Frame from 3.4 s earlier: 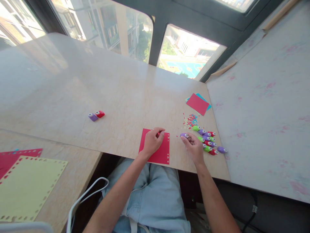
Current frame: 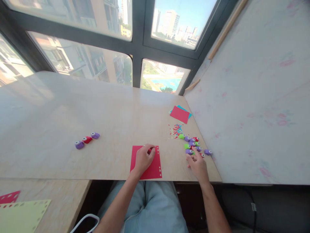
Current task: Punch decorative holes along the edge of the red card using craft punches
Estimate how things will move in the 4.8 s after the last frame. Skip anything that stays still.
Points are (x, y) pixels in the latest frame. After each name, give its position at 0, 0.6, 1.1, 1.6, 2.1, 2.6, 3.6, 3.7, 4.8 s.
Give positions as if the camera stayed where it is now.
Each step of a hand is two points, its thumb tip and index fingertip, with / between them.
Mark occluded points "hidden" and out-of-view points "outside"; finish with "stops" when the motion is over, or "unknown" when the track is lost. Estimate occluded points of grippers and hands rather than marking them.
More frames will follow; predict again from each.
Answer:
purple craft punch: (189, 152) (183, 155) (172, 151) (168, 150) (165, 150) (164, 153) stops
right hand: (188, 154)/(191, 148) (182, 156)/(182, 152) (168, 149)/(169, 144) (167, 152)/(167, 147) (164, 153)/(164, 148) (163, 155)/(162, 151) stops

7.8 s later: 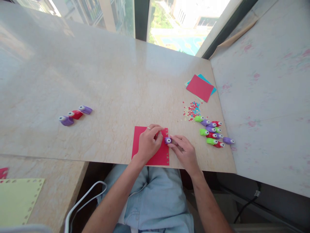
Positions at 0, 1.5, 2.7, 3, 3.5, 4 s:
purple craft punch: (168, 140) (167, 142) (167, 142) (172, 139) (182, 139) (188, 134)
right hand: (171, 144)/(169, 136) (168, 138)/(173, 150) (172, 141)/(172, 138) (169, 141)/(169, 135) (184, 138)/(181, 135) (192, 133)/(188, 129)

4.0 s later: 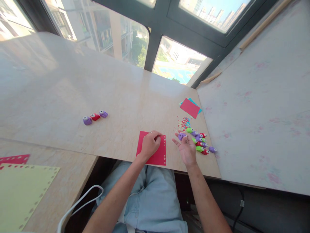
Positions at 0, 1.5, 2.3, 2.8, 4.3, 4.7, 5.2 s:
purple craft punch: (182, 137) (101, 106) stops
green craft punch: (194, 140) (194, 140) (194, 140) (187, 141) (174, 145) (172, 145) (171, 145)
right hand: (185, 136)/(182, 134) (122, 114)/(121, 111) (193, 145)/(195, 139) (191, 145)/(190, 139) (177, 148)/(172, 144) (171, 150)/(170, 146) (168, 148)/(171, 146)

